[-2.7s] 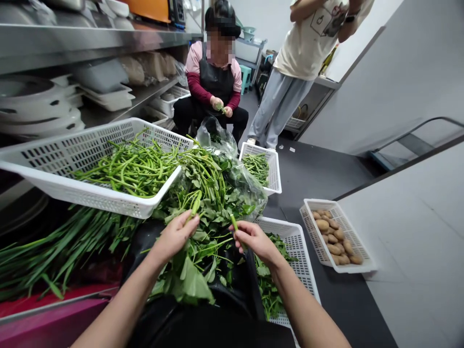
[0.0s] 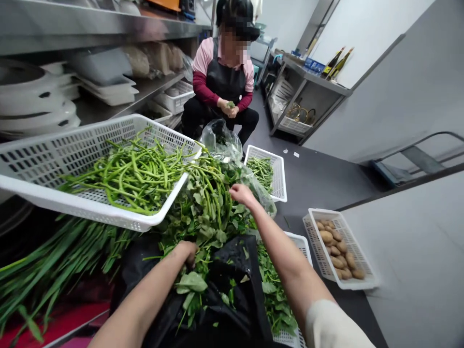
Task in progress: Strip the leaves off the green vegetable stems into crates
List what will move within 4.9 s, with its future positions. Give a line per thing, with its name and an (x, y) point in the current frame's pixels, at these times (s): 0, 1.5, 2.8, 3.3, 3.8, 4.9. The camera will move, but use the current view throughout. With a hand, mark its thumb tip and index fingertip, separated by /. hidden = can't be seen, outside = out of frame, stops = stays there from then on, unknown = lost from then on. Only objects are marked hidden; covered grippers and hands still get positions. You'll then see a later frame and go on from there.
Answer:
leafy green vegetable stem: (220, 189) (238, 227) (244, 232) (248, 236) (278, 239) (168, 264)
right hand: (228, 189)/(227, 190) (247, 256)/(239, 256) (292, 273)/(292, 285) (286, 274)/(287, 289) (300, 268)/(301, 279) (278, 258)/(269, 263)

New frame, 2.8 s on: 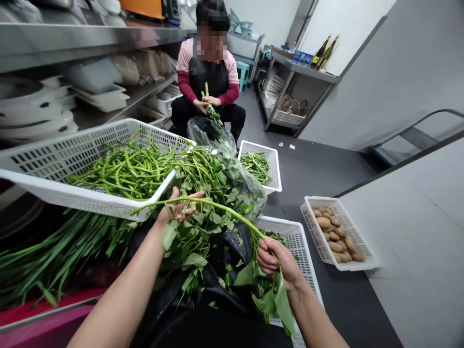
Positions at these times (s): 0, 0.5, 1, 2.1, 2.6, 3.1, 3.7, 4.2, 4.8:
leafy green vegetable stem: (218, 205) (218, 206) (234, 199) (152, 233) (182, 218) (206, 225) (205, 221) (188, 202) (116, 133)
left hand: (182, 184)/(203, 194) (186, 208)/(198, 206) unknown
right hand: (263, 237)/(265, 249) (258, 240)/(262, 254) (271, 234)/(275, 245) (250, 226)/(245, 233) (220, 229)/(221, 238) (222, 234)/(225, 240) (205, 229)/(209, 237) (203, 221)/(204, 224) (167, 150)/(173, 148)

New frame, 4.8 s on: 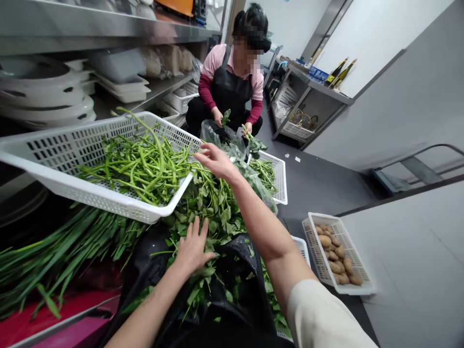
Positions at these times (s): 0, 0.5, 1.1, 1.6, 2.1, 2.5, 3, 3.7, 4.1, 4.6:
leafy green vegetable stem: hidden (234, 185) (235, 227) (234, 232) (247, 242) (236, 237) (240, 241) (244, 235) (244, 233) (247, 227)
left hand: (211, 254)/(209, 223) (226, 250)/(228, 234) (225, 207)/(219, 204) (237, 231)/(237, 231) (251, 234)/(245, 234) (242, 243)/(244, 240) (253, 268)/(244, 261) unknown
right hand: (198, 157)/(201, 154) (242, 183)/(237, 191) (251, 251)/(241, 247) (254, 253)/(250, 241) (257, 252)/(260, 259) (240, 252)/(245, 259) (240, 249)/(239, 257) (239, 249)/(246, 255) (239, 246)/(244, 254) (242, 228)/(242, 236)

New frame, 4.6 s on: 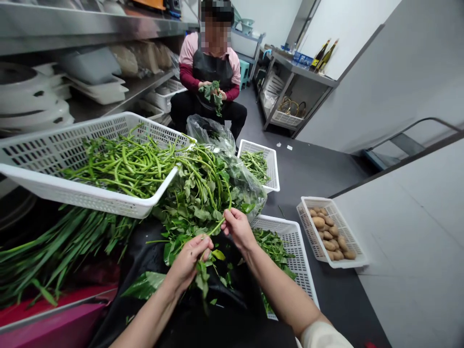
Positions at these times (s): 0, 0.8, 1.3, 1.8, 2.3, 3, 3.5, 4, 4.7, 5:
leafy green vegetable stem: hidden (203, 192) (227, 174) (199, 187) (207, 193) (195, 196) (206, 208) (212, 217) (219, 221) (229, 219)
left hand: (213, 236)/(210, 249) (188, 221)/(192, 217) (234, 200)/(231, 193) (195, 167)/(191, 167) (201, 176)/(206, 175) (217, 205)/(211, 201) (228, 231)/(225, 218) (232, 233)/(224, 245) (221, 223)/(218, 222) (187, 207)/(181, 222)
right hand: (221, 209)/(223, 218) (211, 201)/(214, 202) (226, 172)/(231, 179) (222, 226)/(217, 228) (226, 223)/(225, 232) (220, 228)/(226, 236) (223, 227)/(225, 224) (231, 233)/(233, 240) (235, 238)/(233, 246) (254, 242)/(254, 251)

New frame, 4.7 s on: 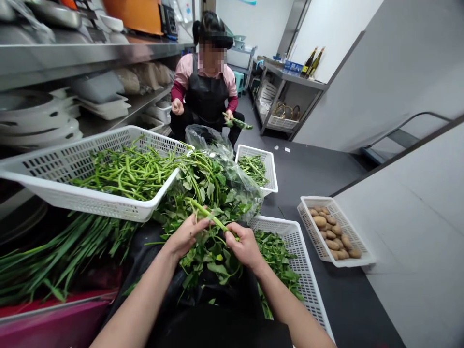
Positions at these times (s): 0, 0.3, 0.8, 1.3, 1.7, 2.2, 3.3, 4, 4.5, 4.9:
leafy green vegetable stem: (212, 217) (221, 216) (220, 222) (226, 212) (199, 213) (106, 136) hidden hidden hidden hidden
leafy green vegetable stem: hidden hidden hidden hidden hidden hidden (197, 184) (187, 193) (188, 199) (177, 204)
left hand: (212, 219)/(212, 220) (182, 207)/(177, 221) (193, 211)/(189, 221) (185, 205)/(187, 219) (216, 211)/(221, 218) (138, 160)/(118, 158) (200, 175)/(197, 183) (193, 187)/(187, 180) (187, 185)/(179, 187) (194, 196)/(187, 201)
right hand: (227, 233)/(225, 241) (244, 235)/(245, 244) (248, 239)/(249, 248) (249, 235)/(251, 245) (237, 233)/(236, 239) (264, 219)/(262, 218) (213, 206)/(217, 216) (211, 229)/(214, 234) (224, 217)/(223, 223) (231, 234)/(231, 247)

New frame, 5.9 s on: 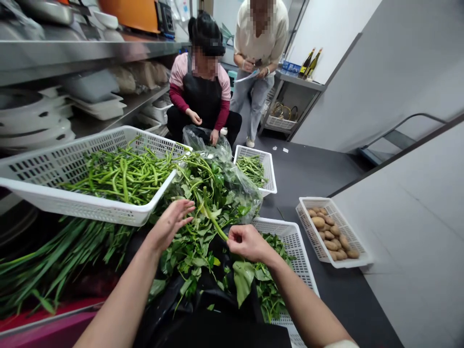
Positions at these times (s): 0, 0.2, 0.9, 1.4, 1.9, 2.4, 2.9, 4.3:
leafy green vegetable stem: (214, 222) (212, 240) (219, 218) (214, 215) hidden hidden hidden hidden
leafy green vegetable stem: hidden hidden hidden hidden hidden (189, 204) (188, 206) (196, 215)
left hand: (189, 202)/(190, 203) (213, 225)/(208, 228) (220, 231)/(209, 243) (219, 242)/(209, 251) (185, 247)/(189, 240) (190, 200)/(190, 202) unknown
right hand: (230, 244)/(235, 247) (230, 249)/(234, 253) (215, 241)/(223, 245) (213, 226)/(212, 236) (174, 164)/(176, 165) (199, 213)/(200, 216) (208, 220)/(206, 222) (200, 239)/(210, 248)

